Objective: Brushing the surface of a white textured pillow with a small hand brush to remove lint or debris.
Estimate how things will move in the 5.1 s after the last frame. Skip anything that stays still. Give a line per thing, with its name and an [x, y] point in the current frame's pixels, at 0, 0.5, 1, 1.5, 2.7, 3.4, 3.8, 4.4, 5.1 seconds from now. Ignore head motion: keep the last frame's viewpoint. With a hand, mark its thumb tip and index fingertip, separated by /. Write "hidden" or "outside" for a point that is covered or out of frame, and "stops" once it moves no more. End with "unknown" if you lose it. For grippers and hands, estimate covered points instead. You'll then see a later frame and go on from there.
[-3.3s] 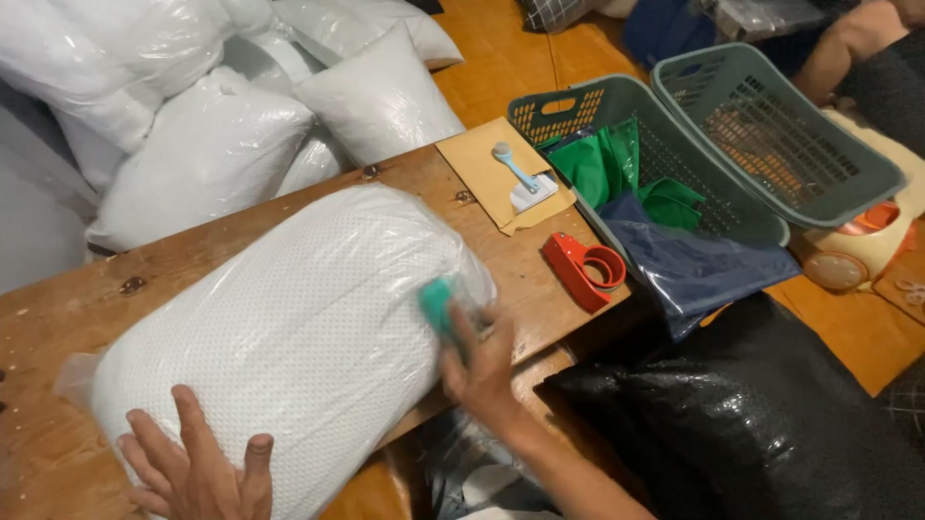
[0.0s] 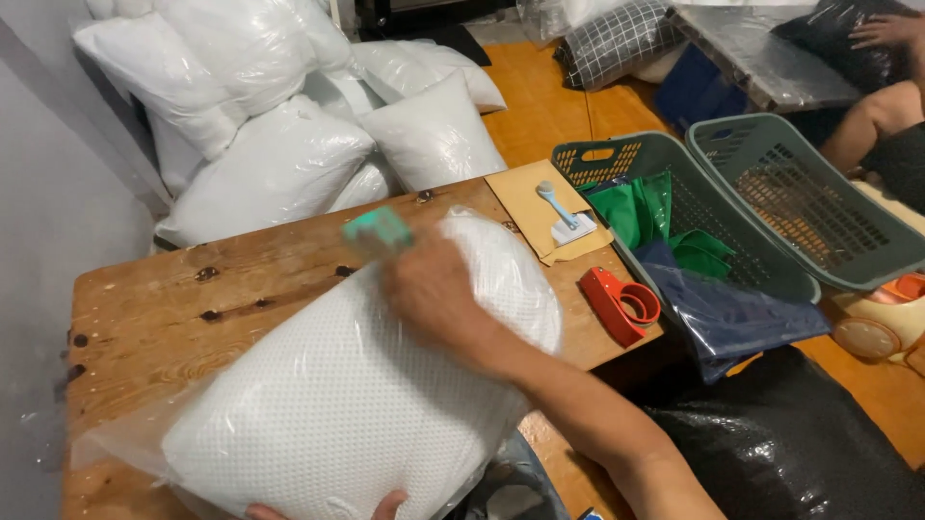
white textured pillow in clear plastic: hidden hidden [358, 371] [358, 370] [391, 319] [393, 325] [382, 326] [376, 329] [377, 335]
teal hand brush: [382, 235] [484, 206] [391, 352] [440, 323] [434, 458] [401, 489] [391, 330] [387, 253] [413, 184]
right hand: [383, 269]/[378, 244] [483, 223]/[473, 208] [400, 374]/[381, 344] [446, 353]/[448, 307] [454, 474]/[447, 434] [441, 491]/[400, 471] [406, 357]/[401, 314] [395, 277]/[398, 234] [422, 204]/[420, 187]

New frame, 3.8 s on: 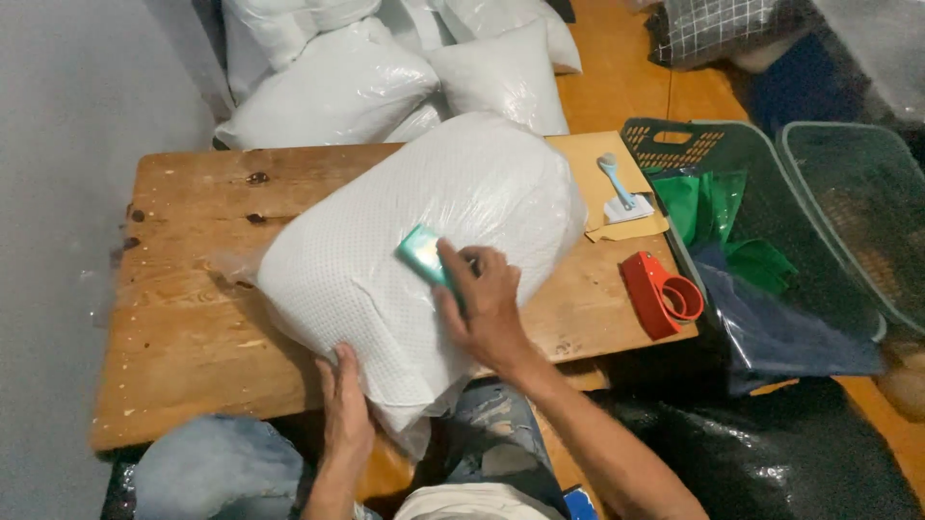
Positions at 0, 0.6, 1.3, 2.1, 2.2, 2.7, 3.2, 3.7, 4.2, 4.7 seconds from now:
teal hand brush: [431, 259] [440, 183] [478, 120] [284, 201] [258, 212] [345, 176] [359, 276] [392, 273] [274, 218] [384, 385]
left hand: [336, 345]/[316, 363] [363, 345]/[309, 299] [392, 371]/[308, 319] [397, 376]/[313, 321] [396, 377]/[315, 331] [387, 375]/[321, 310] [388, 321]/[306, 223] [414, 292]/[384, 251] [276, 230]/[273, 224] [384, 406]/[372, 361]
right hand: [439, 288]/[444, 244] [442, 209]/[455, 166] [483, 143]/[484, 126] [362, 173]/[370, 178] [265, 223]/[282, 219] [367, 186]/[356, 173] [370, 298]/[350, 235] [473, 206]/[481, 171] [460, 196]/[472, 166] [466, 192]/[470, 166]

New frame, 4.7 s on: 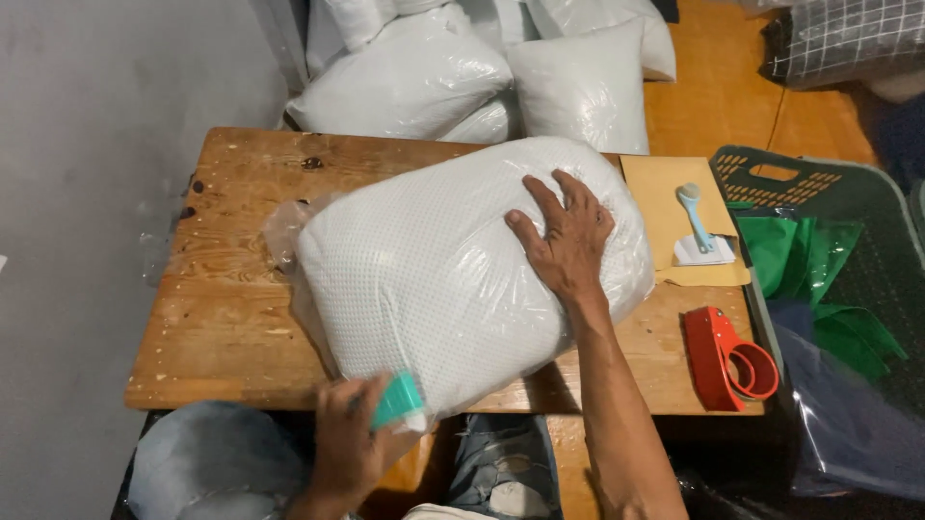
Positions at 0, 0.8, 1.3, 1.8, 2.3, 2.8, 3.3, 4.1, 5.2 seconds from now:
white textured pillow in clear plastic: [462, 274] [470, 273] [470, 271] [462, 275] [463, 272] [448, 266] [436, 283] [441, 277] [441, 274]
teal hand brush: [393, 402] [313, 305] [424, 324] [327, 195] [376, 169] [266, 247] [259, 226] [281, 280] [359, 405]
left hand: [389, 422]/[384, 376] [319, 324]/[295, 293] [429, 338]/[429, 302] [335, 199]/[332, 194] [391, 172]/[377, 166] [271, 239]/[265, 241] [264, 225]/[264, 229] [294, 292]/[269, 262] [198, 424]/[228, 351]
right hand: [512, 214]/[523, 184] [516, 213]/[528, 180] [530, 211]/[533, 184] [525, 213]/[527, 186] [529, 219]/[534, 187] [635, 261]/[654, 237] [595, 353]/[625, 322] [605, 330]/[632, 299] [368, 429]/[371, 384]

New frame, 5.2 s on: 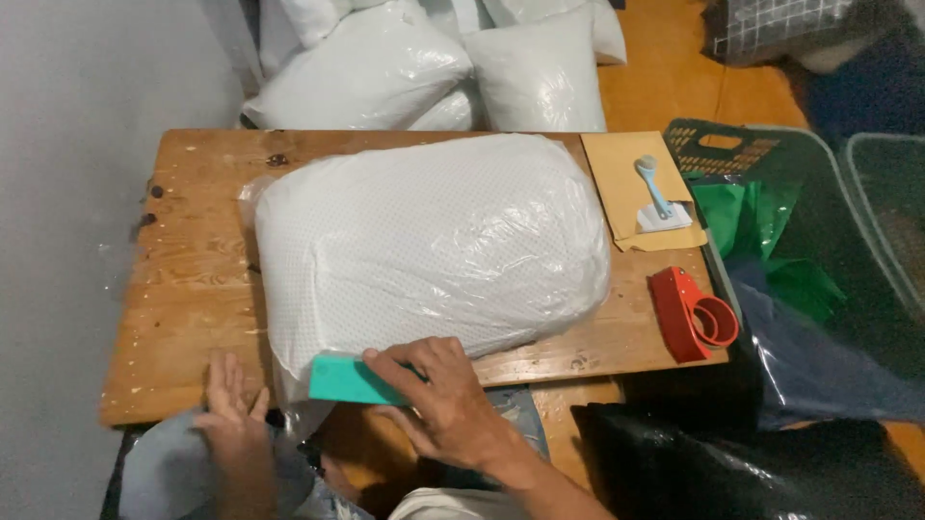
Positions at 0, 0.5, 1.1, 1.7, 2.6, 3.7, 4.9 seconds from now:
white textured pillow in clear plastic: [426, 248] [437, 252] [437, 247] [448, 258] [437, 264] [466, 274] hidden
teal hand brush: [358, 380] [472, 328] [374, 398] [432, 324] [523, 176] [319, 305] [611, 170]
left hand: [193, 422]/[213, 353] [281, 344]/[294, 340] [306, 384]/[299, 360] [361, 389]/[336, 363] [364, 395]/[302, 330] [385, 386]/[330, 335] unknown
right hand: [369, 404]/[369, 357] [479, 348]/[499, 324] [394, 417]/[388, 386] [455, 342]/[447, 314] [521, 200]/[542, 164] [347, 320]/[332, 289] [606, 189]/[634, 152]

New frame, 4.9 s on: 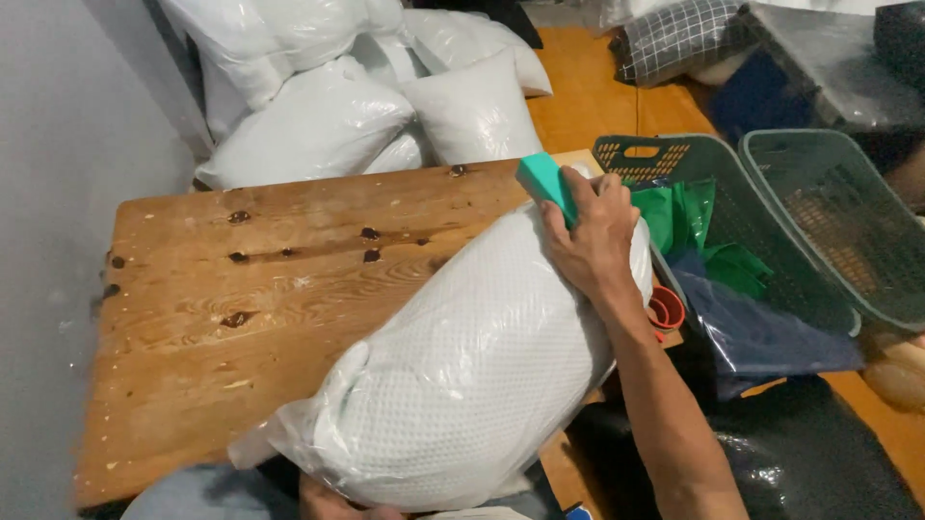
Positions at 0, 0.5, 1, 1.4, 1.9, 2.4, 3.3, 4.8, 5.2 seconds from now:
white textured pillow in clear plastic: hidden [484, 339] [443, 344] [402, 301] [384, 287] [377, 275] [387, 279] [392, 284] [361, 295]
teal hand brush: [548, 188] [411, 333] [553, 211] [521, 263] [498, 287] [405, 387] [401, 374] [568, 228] [502, 299]
right hand: [547, 204]/[564, 170] [440, 359]/[435, 296] [550, 238]/[571, 196] [520, 285]/[536, 254] [497, 312]/[518, 282] [424, 393]/[431, 361] [424, 383]/[431, 354] [565, 238]/[582, 219] [497, 324]/[514, 291]

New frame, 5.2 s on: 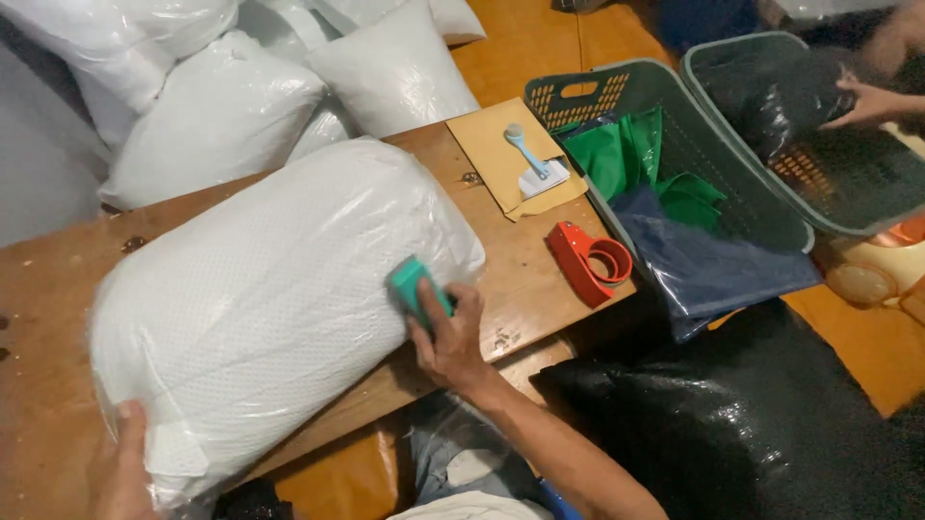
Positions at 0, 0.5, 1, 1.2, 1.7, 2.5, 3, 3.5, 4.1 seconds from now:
white textured pillow in clear plastic: [282, 306] [284, 295] [277, 311] [281, 312] [268, 313] [268, 320] [271, 333] stops
teal hand brush: [419, 292] [330, 301] [425, 217] [359, 255] [404, 188] [242, 264] [390, 163] [500, 272] [416, 187]
left hand: [128, 399]/[140, 412] [278, 283]/[207, 234] [345, 325]/[275, 275] [350, 340]/[279, 292] [365, 354]/[292, 308] [379, 381]/[308, 343] [387, 389]/[318, 350] stops
right hand: [422, 317]/[426, 282] [352, 325]/[335, 295] [430, 252]/[432, 212] [377, 282]/[358, 249] [409, 228]/[407, 183] [275, 271]/[239, 246] [406, 164]/[402, 176] [501, 272]/[498, 261] [428, 224]/[413, 178]

